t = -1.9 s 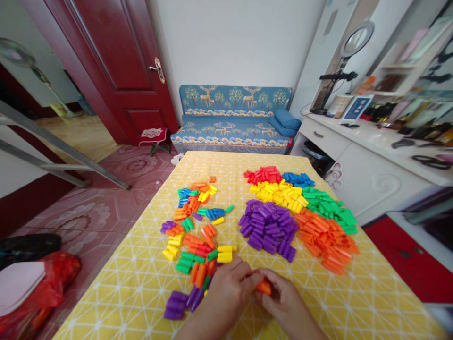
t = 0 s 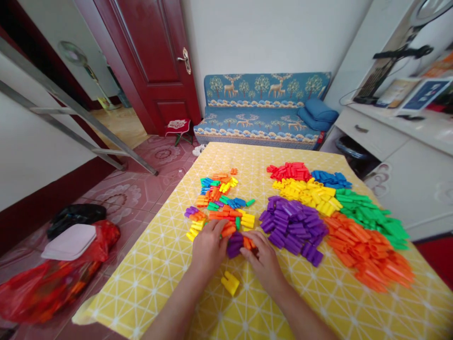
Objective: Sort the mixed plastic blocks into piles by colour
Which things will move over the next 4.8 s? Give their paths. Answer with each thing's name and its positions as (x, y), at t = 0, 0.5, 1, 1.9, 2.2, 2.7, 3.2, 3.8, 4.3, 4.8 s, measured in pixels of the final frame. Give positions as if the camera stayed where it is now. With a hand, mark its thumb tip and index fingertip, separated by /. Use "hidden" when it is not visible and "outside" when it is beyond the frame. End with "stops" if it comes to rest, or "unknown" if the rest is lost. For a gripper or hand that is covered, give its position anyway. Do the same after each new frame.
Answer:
orange plastic block: (248, 243) (254, 244) (384, 266) hidden hidden hidden hidden hidden hidden hidden
orange plastic block: (228, 230) (241, 234) (244, 234) (246, 250) (250, 257) (290, 248) (391, 255) hidden hidden hidden
left hand: (227, 233)/(230, 222) (241, 240)/(240, 229) (241, 240)/(240, 231) (250, 259)/(250, 241) (258, 268)/(259, 249) (253, 244)/(258, 225) (250, 235)/(257, 224) (247, 232)/(254, 220) (242, 233)/(250, 216) (246, 228)/(250, 215)
right hand: (244, 247)/(240, 234) (252, 252)/(257, 233) (367, 256)/(389, 257) (252, 272)/(248, 251) (258, 271)/(254, 254) (287, 255)/(292, 241) (382, 249)/(395, 245) (274, 239)/(267, 221) (251, 233)/(247, 213) (254, 226)/(251, 217)

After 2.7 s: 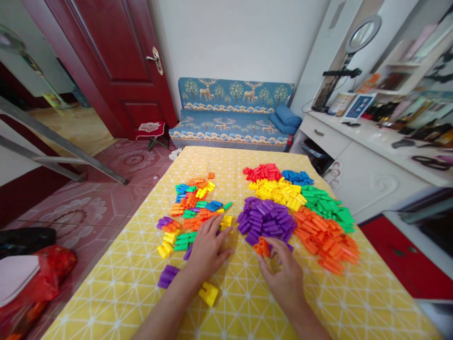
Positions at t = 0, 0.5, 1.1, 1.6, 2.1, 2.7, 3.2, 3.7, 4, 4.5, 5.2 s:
orange plastic block: (262, 247) (343, 240) hidden hidden hidden hidden hidden hidden hidden hidden hidden
yellow plastic block: (226, 222) (226, 222) (224, 226) (223, 229) (225, 226) (221, 229) (219, 230) (224, 229) (224, 227) (225, 228) (235, 221)
yellow plastic block: hidden hidden (228, 231) (224, 233) (222, 229) (219, 232) (217, 232) (222, 232) (222, 230) (222, 230) (218, 225)
left hand: (231, 248)/(235, 228) (228, 238)/(235, 227) (225, 237)/(231, 223) (220, 238)/(227, 220) (223, 232)/(227, 219) (223, 232)/(227, 223) (221, 230)/(224, 223) (224, 237)/(228, 221) (224, 236)/(225, 216) (224, 236)/(224, 220) (220, 232)/(217, 218)
right hand: (262, 253)/(266, 239) (337, 235)/(346, 230) (250, 240)/(242, 223) (229, 236)/(224, 217) (231, 230)/(228, 221) (230, 231)/(224, 224) (227, 233)/(223, 229) (232, 230)/(228, 226) (231, 230)/(228, 226) (230, 231)/(229, 227) (235, 227)/(235, 214)

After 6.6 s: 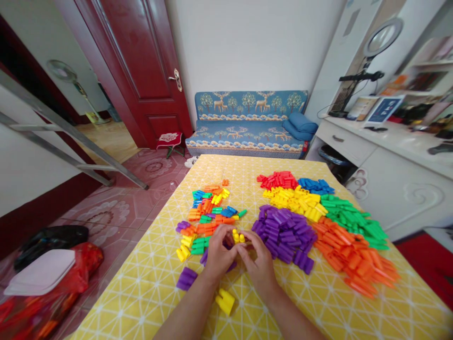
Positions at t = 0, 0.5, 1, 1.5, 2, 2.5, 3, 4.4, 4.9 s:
yellow plastic block: (239, 237) (238, 237) (239, 237) (238, 240) (261, 221) (292, 198) hidden hidden hidden
bunch of mixed-colour blocks: (207, 226) (207, 226) (207, 226) (207, 226) (207, 226) (207, 226) (207, 226) (222, 229) (223, 227)
left hand: (242, 242)/(238, 232) (243, 243)/(236, 237) (241, 242)/(234, 243) (244, 244)/(237, 246) (236, 238)/(237, 251) (237, 238)/(237, 250) (237, 238)/(237, 251) (226, 222)/(220, 206) (210, 190)/(207, 182)
right hand: (242, 246)/(240, 234) (246, 249)/(243, 233) (241, 250)/(243, 231) (243, 251)/(241, 231) (259, 229)/(264, 211) (291, 203)/(292, 191) (273, 210)/(269, 203) (227, 223)/(228, 211) (234, 226)/(230, 213)

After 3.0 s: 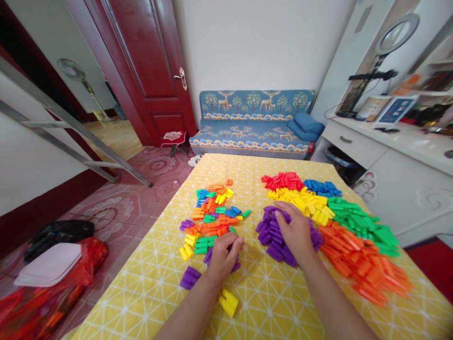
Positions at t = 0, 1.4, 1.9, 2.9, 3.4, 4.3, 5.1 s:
blue plastic block: hidden hidden hidden (215, 215) (225, 224) (233, 220) (233, 219)
bunch of mixed-colour blocks: (211, 225) (226, 229) (227, 227) (226, 229) (225, 232) (226, 241) (226, 241)
left hand: (241, 239)/(241, 251) (230, 222)/(224, 206) (215, 189)/(211, 181) (222, 213)/(221, 206) (217, 220)/(223, 208) (225, 213)/(223, 213) (229, 218)/(230, 215)
right hand: (279, 211)/(275, 204) (231, 224)/(232, 211) (238, 226)/(235, 213) (232, 223)/(235, 208) (231, 224)/(232, 212) (235, 220)/(236, 211) (234, 222)/(237, 220)

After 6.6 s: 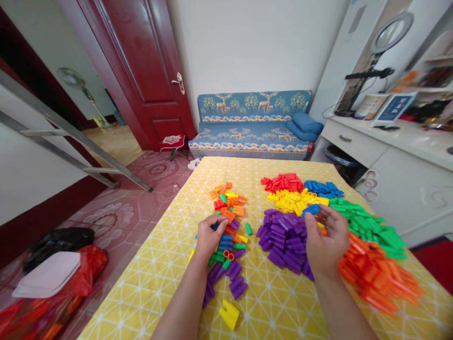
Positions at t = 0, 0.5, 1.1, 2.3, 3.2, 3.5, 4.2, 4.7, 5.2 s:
blue plastic block: (311, 211) (321, 217) (329, 222) (315, 190) hidden hidden hidden hidden hidden
blue plastic block: (215, 227) (215, 226) (215, 226) (215, 225) (218, 227) (238, 244) (252, 263) stops
left hand: (227, 221)/(229, 221) (227, 220)/(228, 221) (227, 220)/(228, 221) (226, 220)/(228, 221) (213, 214)/(225, 214) (238, 230)/(248, 220) (235, 230)/(238, 224) (233, 226)/(236, 225) (232, 226)/(236, 225)

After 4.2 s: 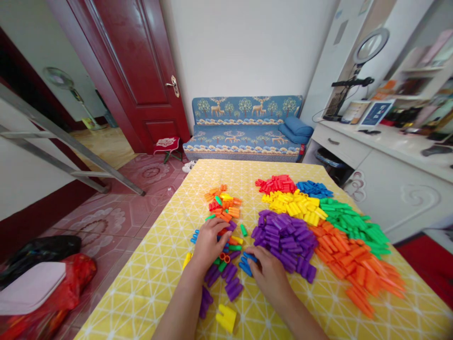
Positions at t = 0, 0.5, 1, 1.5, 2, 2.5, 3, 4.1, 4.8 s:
blue plastic block: (247, 263) (245, 267) (245, 266) (303, 186) (303, 185) hidden hidden hidden hidden
bunch of mixed-colour blocks: (225, 253) (225, 253) (225, 253) (225, 253) (225, 253) (225, 253) (216, 245) stops
left hand: (230, 231)/(232, 225) (227, 228)/(231, 227) (227, 228)/(230, 226) (227, 227)/(231, 227) (227, 228)/(231, 227) (215, 219)/(222, 216) (173, 211)/(189, 207) (215, 223)/(215, 215) (221, 231)/(220, 223)
right hand: (249, 259)/(243, 253) (245, 270)/(238, 258) (245, 267)/(240, 257) (297, 187)/(300, 183) (301, 184)/(305, 182) (260, 231)/(255, 222) (202, 298)/(196, 279) (226, 241)/(219, 232) (225, 234)/(224, 231)

